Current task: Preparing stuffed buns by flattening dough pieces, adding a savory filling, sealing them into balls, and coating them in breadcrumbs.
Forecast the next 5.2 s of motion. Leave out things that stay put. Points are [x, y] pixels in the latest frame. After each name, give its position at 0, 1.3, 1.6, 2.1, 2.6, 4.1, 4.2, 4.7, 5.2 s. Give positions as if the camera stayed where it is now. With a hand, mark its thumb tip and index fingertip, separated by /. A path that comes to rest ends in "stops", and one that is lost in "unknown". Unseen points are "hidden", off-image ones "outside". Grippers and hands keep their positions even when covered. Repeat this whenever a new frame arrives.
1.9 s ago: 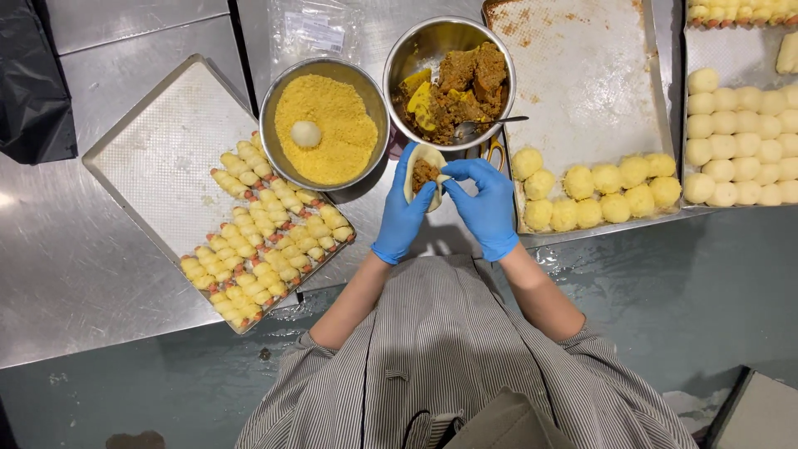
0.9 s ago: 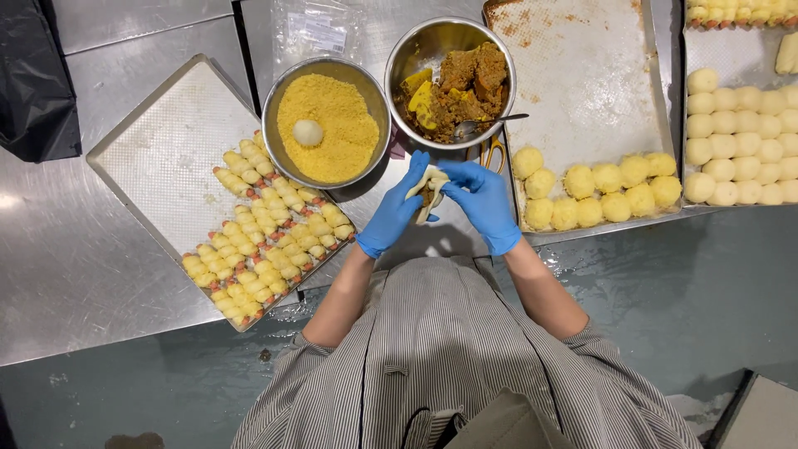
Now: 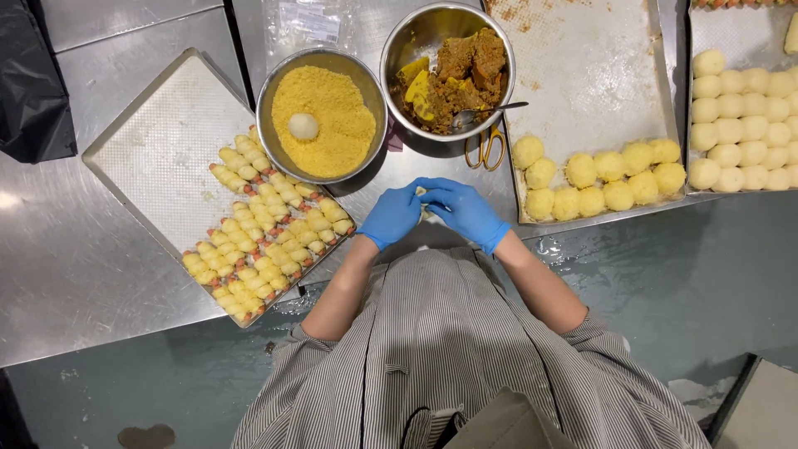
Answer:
stuffed dough bun: [424, 202] [435, 197] [440, 195] [438, 195] [427, 198] [417, 203] [412, 197] [412, 186] [397, 166]
left hand: [416, 196]/[424, 188] [430, 190]/[432, 184] [439, 200]/[441, 184] [435, 193]/[435, 167] [417, 167]/[437, 173] [405, 166]/[430, 180] [399, 165]/[424, 178] [396, 166]/[404, 157] [376, 161]/[389, 144]
right hand: [430, 207]/[421, 197] [439, 204]/[435, 191] [446, 194]/[448, 185] [442, 197]/[443, 183] [432, 198]/[431, 181] [429, 211]/[409, 189] [417, 215]/[404, 188] [416, 185]/[406, 159] [406, 207]/[404, 166]

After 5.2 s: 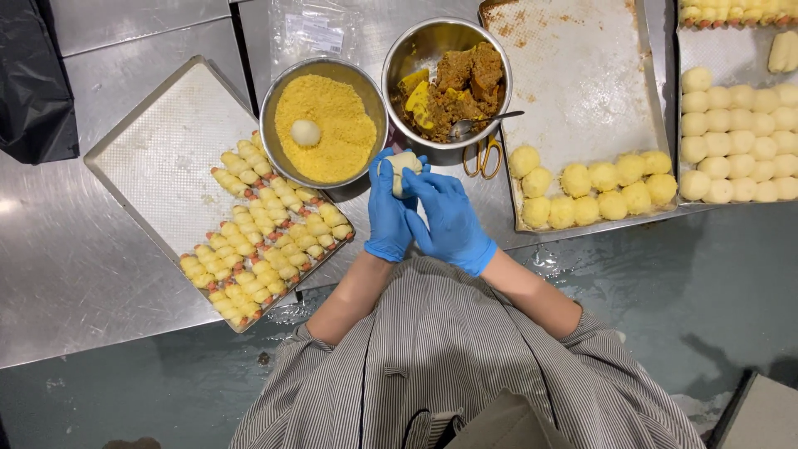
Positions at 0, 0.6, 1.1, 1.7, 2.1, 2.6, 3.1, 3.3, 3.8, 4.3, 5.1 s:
stuffed dough bun: [403, 172] [403, 181] [353, 172] [320, 166] [322, 164] stops
pale dough piece: [694, 185] [694, 185] [694, 185] [694, 185] [694, 185] [694, 185] [693, 193] [688, 194] [499, 193] [425, 202] [427, 194]
left hand: [381, 167]/[394, 151] [393, 174]/[400, 154] [399, 203]/[417, 187] [325, 174]/[308, 155] [318, 136]/[299, 127] [394, 176]/[392, 167] [403, 176]/[401, 167] [409, 174]/[407, 165] [443, 199]/[445, 184] [411, 205]/[405, 191] [412, 194]/[418, 199]
right hand: [410, 212]/[411, 171] [431, 196]/[415, 188] [397, 202]/[388, 161] [440, 220]/[439, 190] [446, 221]/[446, 198] [682, 175]/[689, 169] [685, 203]/[694, 178] [685, 203]/[683, 194] [491, 200]/[495, 181] [440, 202]/[441, 194] [440, 195]/[431, 194]

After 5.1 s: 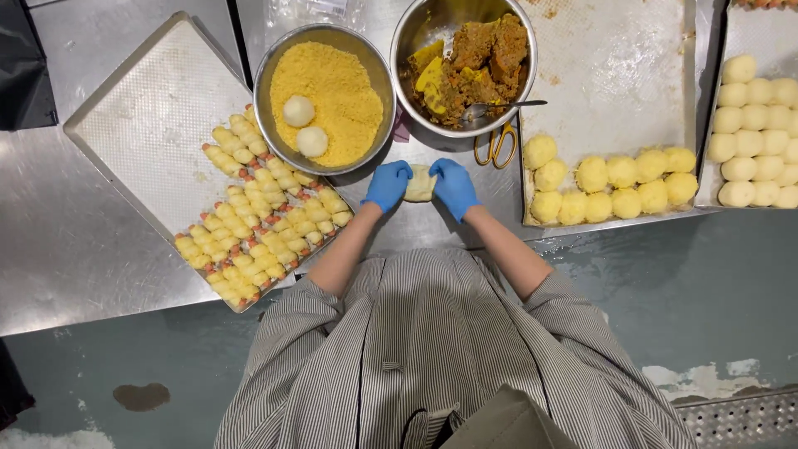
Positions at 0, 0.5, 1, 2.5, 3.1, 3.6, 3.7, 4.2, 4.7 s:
pale dough piece: [420, 183] hidden hidden [417, 189] [414, 189] [409, 189] [410, 181] [408, 190] [392, 202]
left hand: [406, 178]/[412, 183] [418, 202]/[418, 173] [417, 204]/[421, 171] [409, 201]/[412, 171] [409, 191]/[408, 163] [413, 225]/[404, 194] [413, 224]/[406, 200] [411, 245]/[409, 213] [390, 173]/[388, 158]
right hand: [435, 182]/[426, 179] [429, 201]/[424, 174] [425, 202]/[418, 172] [423, 205]/[418, 175] [415, 196]/[412, 164] [412, 224]/[422, 189] [414, 222]/[428, 190] [410, 244]/[413, 210] [384, 206]/[387, 165]

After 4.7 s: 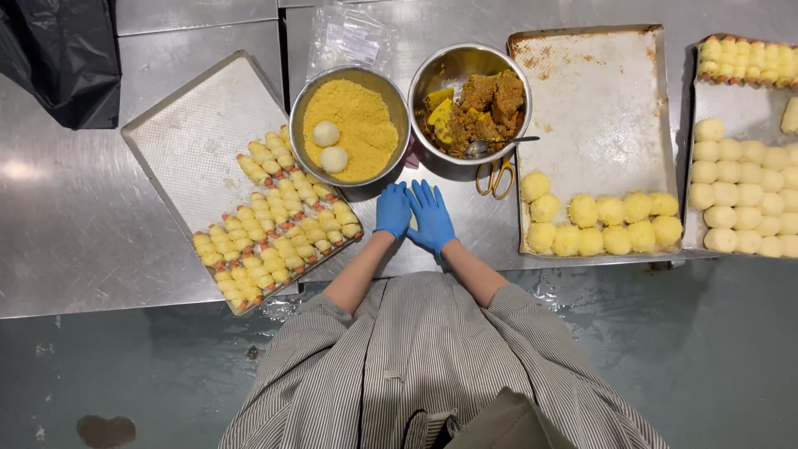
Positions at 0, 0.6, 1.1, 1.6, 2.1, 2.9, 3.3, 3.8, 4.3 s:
pale dough piece: [413, 212] [431, 219] [452, 198] [477, 164] [445, 181] [437, 201] [420, 194] [413, 194] [410, 195]
metal spoon: [495, 143] [495, 143] [495, 143] [495, 143] [495, 143] [495, 143] [500, 156] [512, 144] [500, 161]
left hand: [407, 195]/[406, 183] [429, 214]/[423, 210] [440, 186]/[454, 173] [426, 170]/[447, 165] [433, 170]/[444, 161] [420, 198]/[434, 183] [404, 198]/[416, 183] [396, 199]/[407, 182] [391, 199]/[403, 183]
right hand: [401, 223]/[406, 186] [433, 211]/[440, 184] [469, 166]/[463, 165] [474, 162]/[474, 163] [488, 155]/[481, 148] [456, 170]/[471, 130] [515, 165]/[523, 165] [527, 159]/[524, 150] [511, 172]/[508, 160]

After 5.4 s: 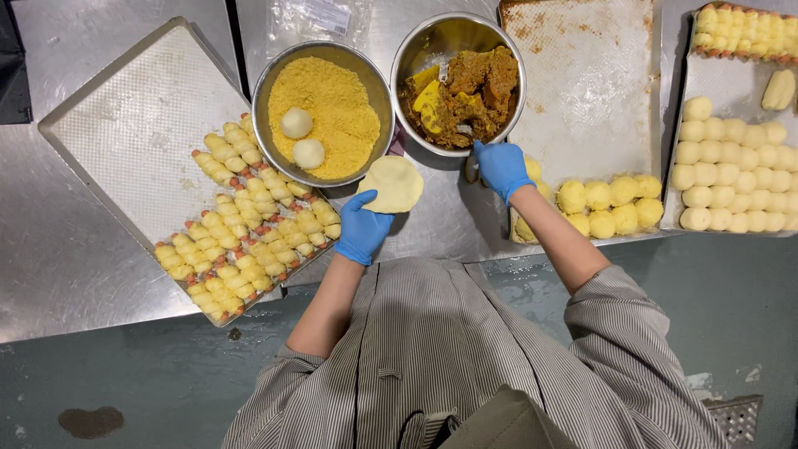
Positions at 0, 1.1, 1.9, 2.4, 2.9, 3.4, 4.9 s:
pale dough piece: [391, 185] [417, 151] [383, 172] [393, 160] [442, 126] [404, 144] [419, 194]
metal spoon: [470, 135] [484, 126] [475, 136] [476, 132] [462, 126] [482, 134] [479, 140]
left hand: [372, 196]/[382, 175] [400, 149]/[411, 135] [363, 177]/[373, 160] [371, 161]/[385, 144] [413, 125]/[432, 108] [408, 155]/[396, 128] [421, 199]/[414, 155]
right hand: [483, 154]/[479, 142] [504, 135]/[500, 127] [498, 150]/[490, 142] [500, 139]/[493, 136] [483, 160]/[482, 137] [498, 131]/[500, 125] [441, 189]/[441, 163]

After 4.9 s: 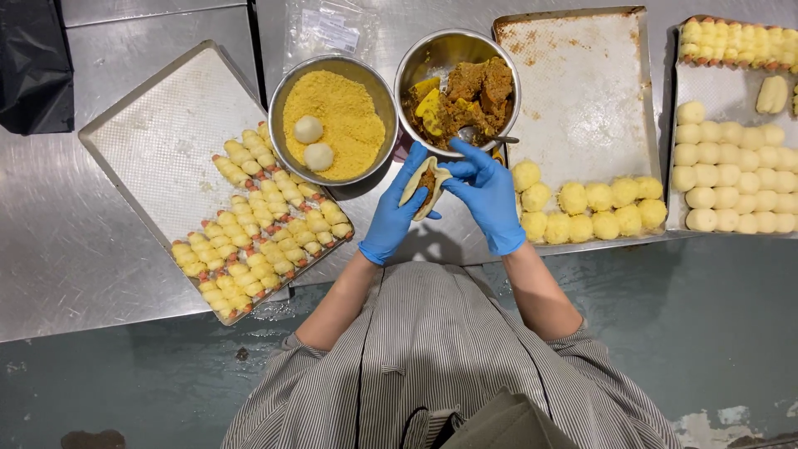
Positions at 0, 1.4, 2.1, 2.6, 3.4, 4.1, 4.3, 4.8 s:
pale dough piece: [425, 186] [418, 215] [424, 201] [428, 189] [430, 196] [423, 201] [419, 212] [414, 216]
left hand: [427, 189]/[421, 149] [421, 200]/[433, 187] [415, 200]/[418, 185] [401, 188]/[402, 181] [424, 202]/[424, 189] [436, 198]/[418, 162] [417, 180]/[438, 180] [418, 175]/[436, 190]
right hand: [446, 182]/[446, 157] [431, 212]/[425, 198] [431, 207]/[424, 194] [448, 194]/[444, 175] [439, 201]/[439, 183] [434, 203]/[432, 188] [428, 208]/[427, 192] [425, 217]/[416, 199]

